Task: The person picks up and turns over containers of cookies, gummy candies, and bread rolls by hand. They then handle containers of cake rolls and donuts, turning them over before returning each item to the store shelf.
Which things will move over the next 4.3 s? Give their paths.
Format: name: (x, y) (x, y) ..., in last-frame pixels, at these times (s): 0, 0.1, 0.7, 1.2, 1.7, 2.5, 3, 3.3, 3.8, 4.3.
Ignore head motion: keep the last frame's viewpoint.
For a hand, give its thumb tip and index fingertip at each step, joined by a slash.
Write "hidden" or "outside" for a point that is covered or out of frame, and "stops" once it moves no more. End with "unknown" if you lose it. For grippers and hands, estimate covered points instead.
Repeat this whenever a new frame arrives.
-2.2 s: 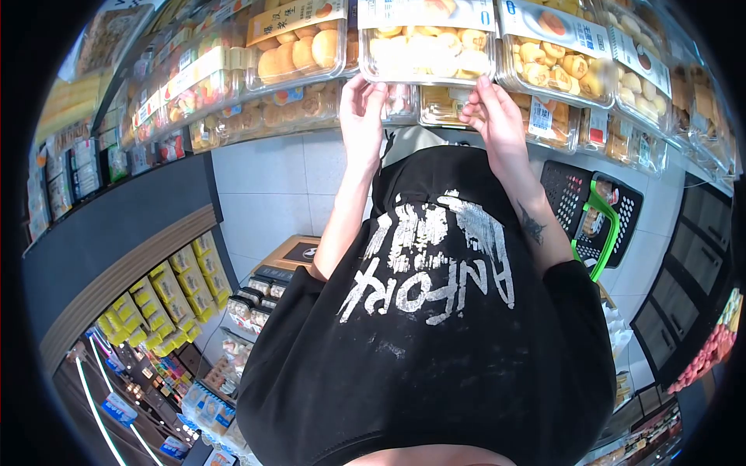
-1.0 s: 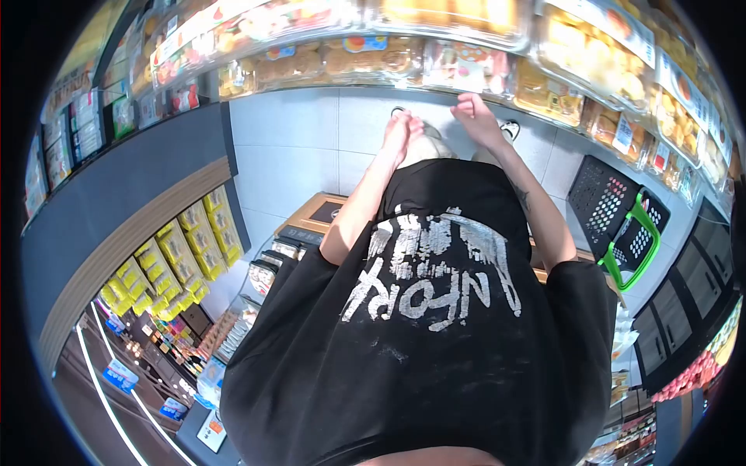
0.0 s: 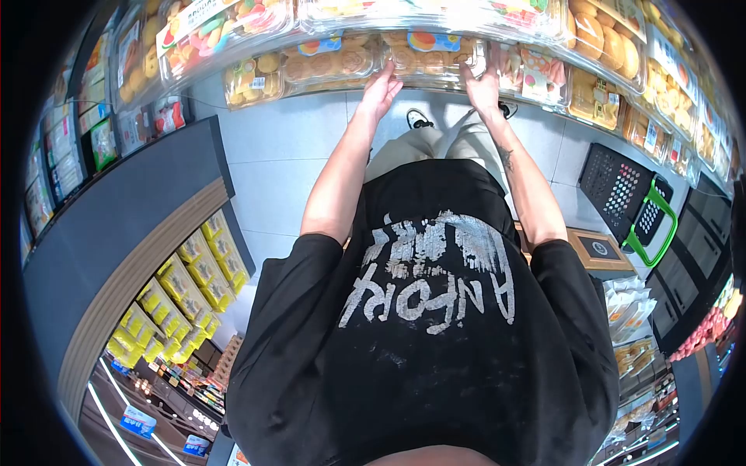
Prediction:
clear box of round goat milk cakes: (432, 56) (432, 57) (436, 91) (463, 155) (550, 232) (570, 247) (567, 246) (611, 244) (537, 190) (465, 103)
left hand: (390, 63)/(393, 68) (390, 70)/(393, 74) (388, 91)/(409, 92) (445, 135)/(470, 143) (589, 239)/(605, 238) (601, 253)/(614, 250) (609, 253)/(623, 253) (585, 214)/(590, 195) (492, 204)/(495, 187) (422, 125)/(426, 112)
right hand: (461, 67)/(486, 61) (462, 71)/(486, 65) (461, 141)/(472, 122) (507, 256)/(515, 218) (659, 200)/(644, 184) (646, 252)/(646, 230) (646, 219)/(638, 204) (666, 272)/(658, 236) (604, 195)/(587, 186) (537, 113)/(514, 112)

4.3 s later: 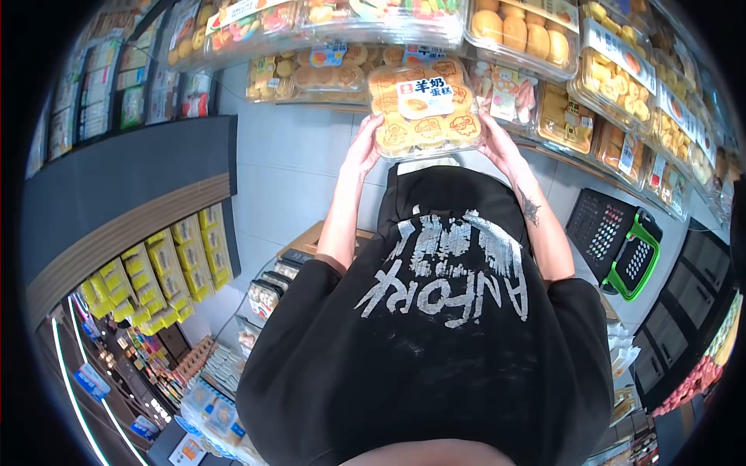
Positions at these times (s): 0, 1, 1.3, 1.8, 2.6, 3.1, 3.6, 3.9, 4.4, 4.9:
clear box of round goat milk cakes: (425, 108) (411, 77) (411, 75) (424, 72) stops
clear box of golden bread with blue label: (621, 151) (621, 151) (621, 151) (621, 151) (621, 151) (621, 151) (627, 158) (626, 163) (639, 209) (689, 232)
left hand: (380, 116)/(388, 110) (378, 78)/(386, 80) (379, 76)/(386, 79) (379, 81)/(384, 89) (461, 141)/(462, 145) (589, 165)/(581, 161) (613, 153)/(600, 144) (608, 160)/(602, 152) (611, 206)/(614, 194) (693, 223)/(688, 195)
right hand: (482, 112)/(466, 114) (439, 75)/(464, 69) (436, 78)/(461, 66) (441, 81)/(462, 75) (529, 182)/(526, 182) (637, 193)/(629, 191) (641, 184)/(638, 183) (636, 192)/(632, 189) (630, 245)/(635, 224) (675, 266)/(682, 242)

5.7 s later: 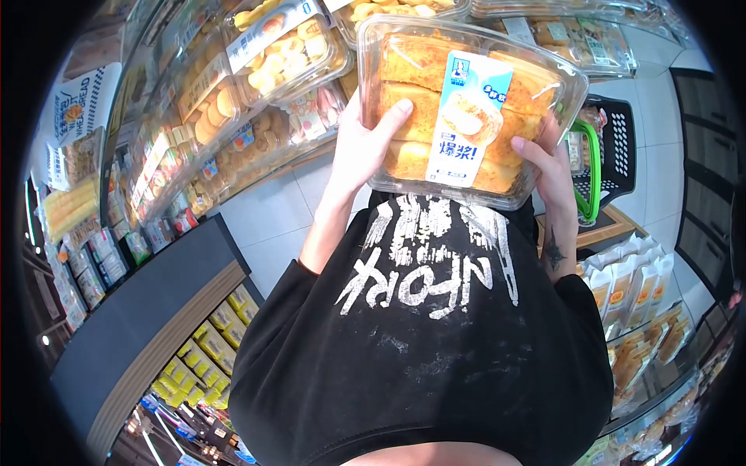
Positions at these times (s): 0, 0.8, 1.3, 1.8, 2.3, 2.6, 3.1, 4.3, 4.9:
clear box of golden bread with blue label: (466, 114) (425, 141) (407, 138) (409, 135) (412, 127) (468, 119) (508, 123) (458, 59) (448, 64)
left hand: (411, 107)/(397, 73) (442, 108)/(501, 147) (477, 116)/(528, 188) (453, 117)/(515, 183) (465, 117)/(519, 183) (476, 122)/(516, 146) (460, 94)/(470, 104) (424, 82)/(412, 66) (374, 147)/(376, 143)
right hand: (517, 141)/(520, 94) (580, 111)/(498, 26) (507, 143)/(492, 47) (503, 144)/(493, 50) (513, 139)/(509, 45) (570, 134)/(573, 62) (583, 124)/(548, 114) (502, 83)/(499, 84) (460, 140)/(460, 139)

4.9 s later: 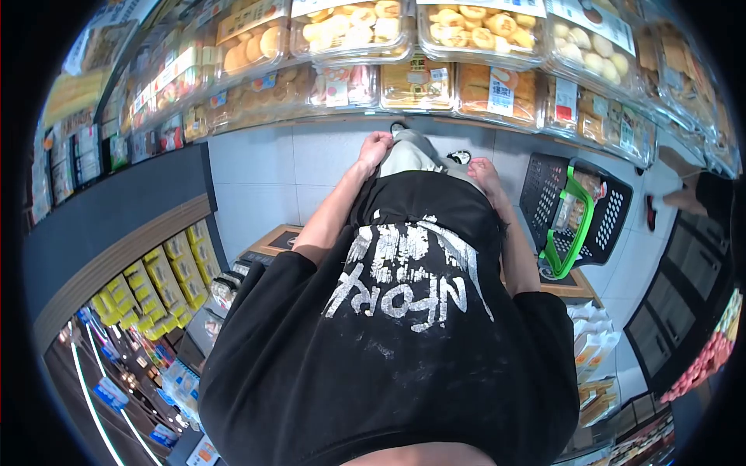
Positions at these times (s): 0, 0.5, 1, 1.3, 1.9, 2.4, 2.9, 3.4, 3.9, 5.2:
clear box of small yellow cookies: (350, 23) (350, 23) (344, 19) (346, 52) (289, 79) (287, 72) (251, 160) (327, 90) (345, 36) (356, 13)
left hand: (389, 139)/(392, 136) (324, 113)/(330, 104) (271, 81)/(291, 75) (281, 109)/(285, 115) (208, 95)/(224, 69) (207, 94)/(215, 76) (191, 138)/(187, 100) (218, 141)/(227, 97) (248, 109)/(266, 62) (278, 104)/(298, 82)
right hand: (470, 163)/(470, 161) (388, 113)/(384, 103) (360, 62)/(365, 60) (342, 115)/(354, 104) (258, 133)/(279, 105) (266, 114)/(283, 102) (247, 116)/(248, 81) (300, 135)/(338, 102) (344, 81)/(360, 75) (357, 91)/(376, 85)

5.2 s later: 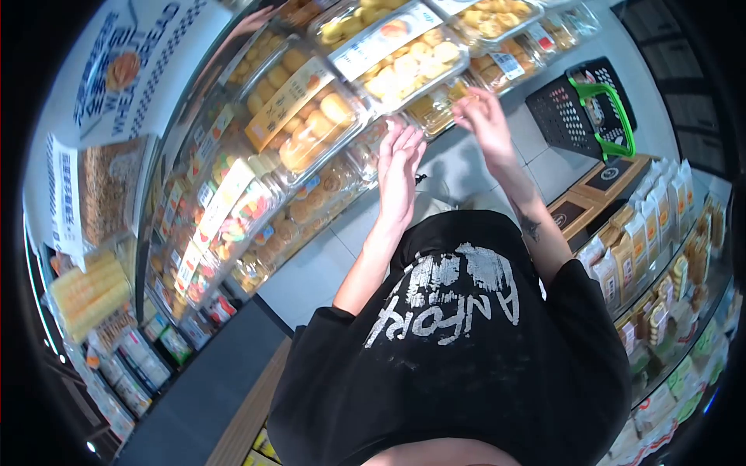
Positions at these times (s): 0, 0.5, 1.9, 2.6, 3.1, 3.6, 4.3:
clear box of brown and cream striped cake roll: hidden (619, 369) (619, 369) (655, 322) (652, 314) (660, 316) (664, 309)
left hand: (409, 148)/(401, 126) (474, 205)/(471, 208) (666, 304)/(659, 307) (668, 299)/(659, 302) (663, 297)/(656, 292) (670, 313)/(667, 309) (696, 283)/(684, 299)
right hand: (466, 102)/(467, 93) (549, 266)/(555, 255) (646, 326)/(649, 316) (644, 327)/(646, 316) (648, 317)/(640, 312) (663, 315)/(658, 332) (651, 332)/(642, 327)

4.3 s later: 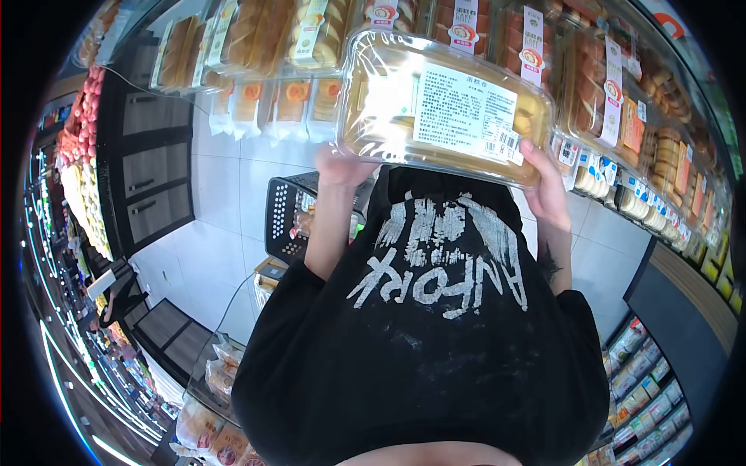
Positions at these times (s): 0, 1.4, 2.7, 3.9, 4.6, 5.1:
clear box of brown and cream striped cake roll: (445, 111) (445, 120) (470, 162) (457, 43) stops
left hand: (316, 138)/(368, 95) (412, 104)/(418, 78) (377, 155)/(428, 147) (472, 88)/(430, 34) (468, 67)/(427, 26) (432, 174)/(433, 158)
right hand: (526, 143)/(514, 122) (494, 133)/(485, 102) (516, 153)/(476, 119) (481, 119)/(505, 84) (477, 103)/(503, 67) (463, 186)/(466, 171)

